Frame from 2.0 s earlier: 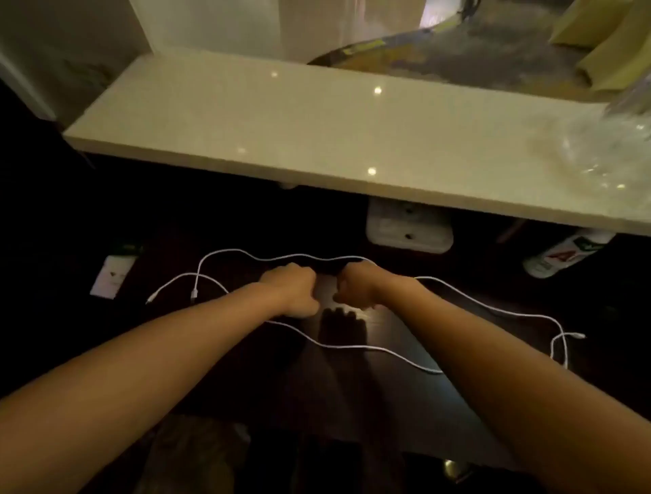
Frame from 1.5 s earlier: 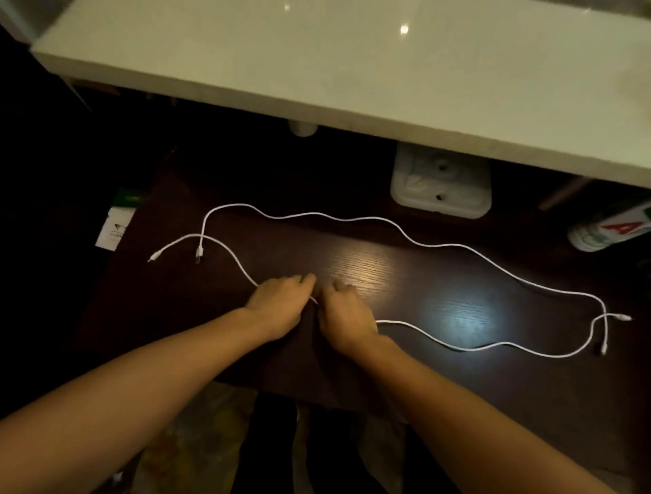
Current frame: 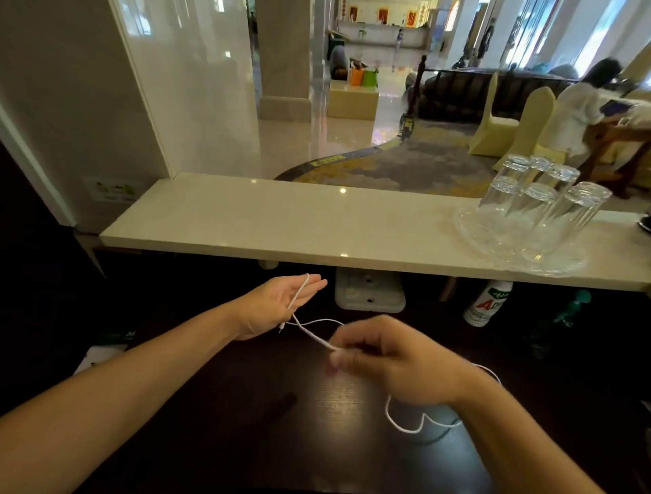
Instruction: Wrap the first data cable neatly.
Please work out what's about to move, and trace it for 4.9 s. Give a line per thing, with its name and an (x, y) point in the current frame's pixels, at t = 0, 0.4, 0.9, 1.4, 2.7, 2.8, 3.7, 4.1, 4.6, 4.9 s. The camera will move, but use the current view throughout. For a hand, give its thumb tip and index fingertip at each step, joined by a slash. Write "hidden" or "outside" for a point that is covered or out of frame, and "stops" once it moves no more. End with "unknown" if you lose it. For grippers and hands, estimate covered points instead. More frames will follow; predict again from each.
white data cable: (328, 345) (395, 319) (329, 320) (351, 307) (344, 305) (338, 301) (345, 308) (326, 297) (335, 304) (349, 318)
left hand: (284, 321)/(313, 279) (332, 357)/(379, 312) (322, 310)/(343, 259) (330, 351)/(377, 312) (326, 234)/(392, 298) (316, 233)/(377, 288) (332, 230)/(394, 305) (308, 226)/(362, 284) (329, 233)/(371, 297) (336, 228)/(396, 318)
right hand: (329, 354)/(332, 375) (368, 234)/(361, 254) (330, 326)/(325, 354) (354, 269)/(365, 272) (360, 301)/(359, 310) (341, 322)/(341, 343) (363, 265)/(362, 270) (332, 340)/(323, 359) (354, 286)/(354, 301) (361, 285)/(360, 299)

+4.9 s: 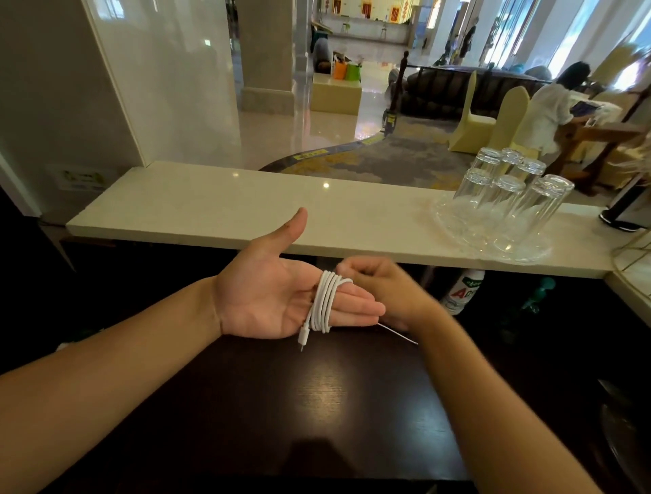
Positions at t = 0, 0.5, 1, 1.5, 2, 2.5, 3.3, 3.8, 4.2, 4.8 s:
white data cable: (323, 301) (308, 281) (308, 288) (312, 295) (317, 282) (317, 278) (319, 297) (305, 327) (291, 338) (313, 296)
left hand: (311, 211)/(369, 301) (292, 214)/(345, 269) (308, 243)/(342, 277) (317, 269)/(348, 283) (300, 249)/(295, 278) (318, 238)/(279, 269) (335, 263)/(319, 306) (318, 294)/(314, 313) (298, 305)/(298, 320) (300, 268)/(308, 296)
right hand: (337, 270)/(335, 284) (315, 313)/(308, 331) (312, 315)/(320, 344) (317, 308)/(317, 311) (307, 308)/(323, 301) (322, 293)/(295, 299) (333, 279)/(314, 300) (312, 308)/(299, 328) (306, 317)/(291, 340) (327, 289)/(308, 312)

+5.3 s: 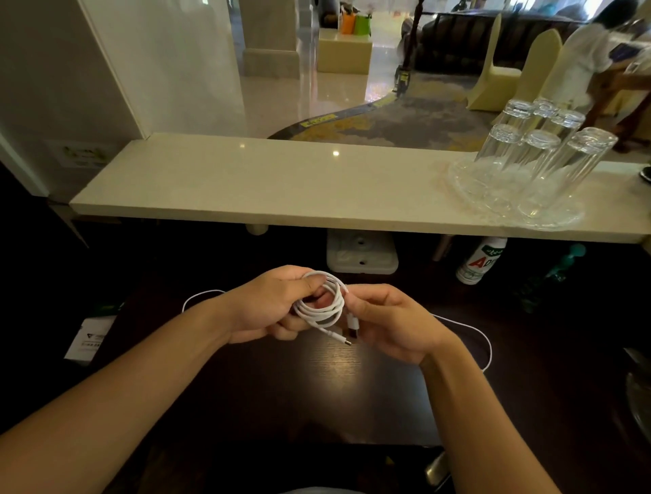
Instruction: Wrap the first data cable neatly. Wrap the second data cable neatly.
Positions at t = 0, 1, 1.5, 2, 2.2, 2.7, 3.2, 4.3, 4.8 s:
white data cable: (320, 299) (314, 303) (308, 291) (322, 288) (325, 297) (322, 313) (318, 306) (307, 343) (294, 349)
left hand: (328, 277)/(332, 306) (317, 275)/(313, 292) (309, 263)/(307, 289) (329, 262)/(323, 294) (339, 279)/(336, 304) (318, 287)/(320, 312) (302, 288)/(313, 301) (289, 344)/(296, 342) (208, 294)/(216, 293)
right hand: (341, 300)/(319, 302) (320, 306)/(301, 308) (331, 301)/(326, 287) (336, 332)/(329, 307) (335, 307)/(328, 299) (339, 290)/(309, 312) (326, 302)/(313, 306) (316, 344)/(319, 337) (267, 293)/(266, 291)

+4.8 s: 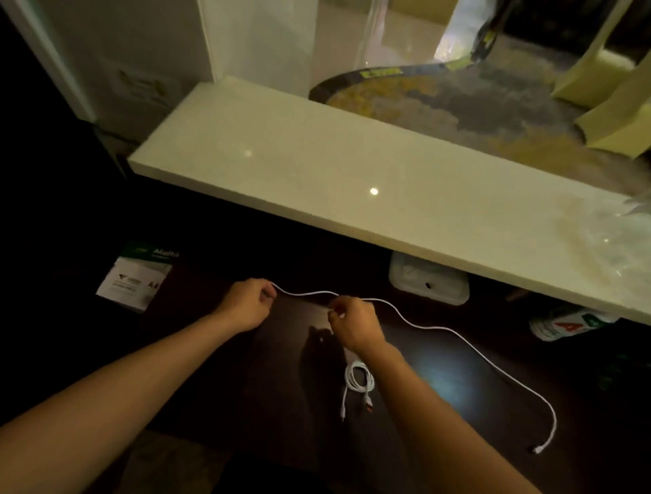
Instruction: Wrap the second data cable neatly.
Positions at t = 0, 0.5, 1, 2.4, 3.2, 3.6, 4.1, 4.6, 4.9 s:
white data cable: (397, 311) (382, 303) (386, 312) (330, 297) (345, 281) (335, 263) (355, 288) (338, 260) (347, 283)
left hand: (267, 298)/(274, 297) (227, 309)/(225, 305) (235, 302)/(247, 297) (319, 314)/(370, 282) (326, 305)/(386, 278) (325, 288)/(367, 251) (332, 314)/(401, 291) (325, 288)/(371, 253) (325, 316)/(376, 298)
right hand: (332, 313)/(328, 307) (239, 300)/(231, 286) (241, 278)/(245, 283) (322, 317)/(310, 327) (347, 278)/(343, 277) (332, 294)/(320, 310) (370, 246)/(370, 251) (336, 309)/(323, 322) (357, 275)/(356, 282)

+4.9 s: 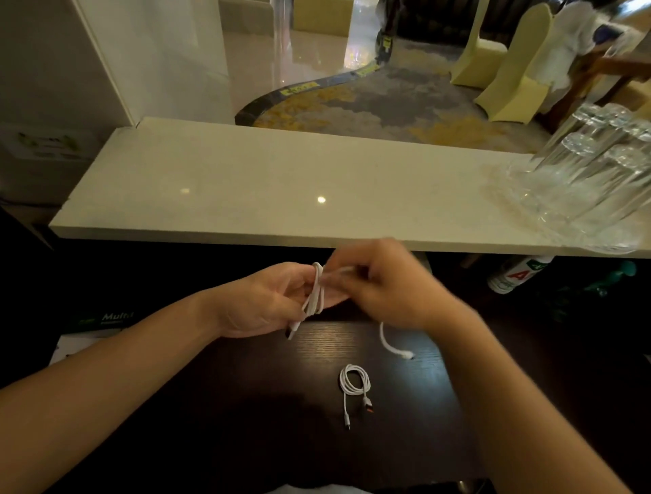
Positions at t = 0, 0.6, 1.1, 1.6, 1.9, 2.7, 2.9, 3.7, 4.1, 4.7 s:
white data cable: (315, 291) (306, 274) (324, 299) (311, 284) (303, 285) (293, 286) (283, 295) (300, 274) (295, 279) (306, 278)
left hand: (302, 328)/(346, 296) (298, 306)/(342, 260) (311, 332)/(356, 295) (306, 314)/(370, 273) (324, 247)/(340, 296) (306, 233)/(304, 274) (292, 238)/(285, 269) (298, 245)/(295, 266) (290, 248)/(285, 277) (307, 251)/(303, 273)
right hand: (321, 278)/(322, 286) (303, 325)/(299, 348) (334, 259)/(333, 268) (317, 284)/(298, 285) (319, 277)/(319, 299) (301, 268)/(293, 294) (291, 277)/(278, 297) (310, 265)/(299, 289) (312, 292)/(295, 296) (313, 283)/(300, 272)

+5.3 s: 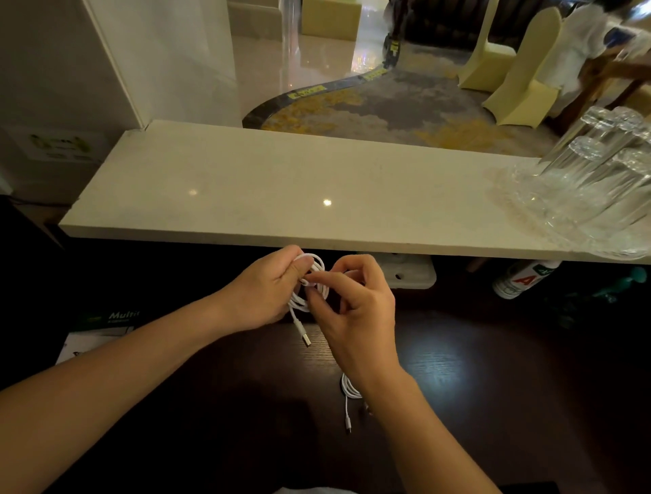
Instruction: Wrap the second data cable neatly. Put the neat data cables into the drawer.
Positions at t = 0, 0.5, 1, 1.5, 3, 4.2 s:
white data cable: (351, 388) (351, 388) (351, 388) (351, 388) (405, 461) outside
white data cable: (308, 283) (309, 303) (321, 314) (338, 361) (366, 432) outside
left hand: (312, 254)/(306, 278) (329, 281)/(321, 299) (314, 295)/(320, 314) (329, 350)/(339, 361) (368, 434)/(379, 424) outside
right hand: (310, 285)/(308, 274) (333, 293)/(330, 274) (329, 306)/(317, 308) (346, 359)/(337, 362) (365, 433)/(361, 446) outside

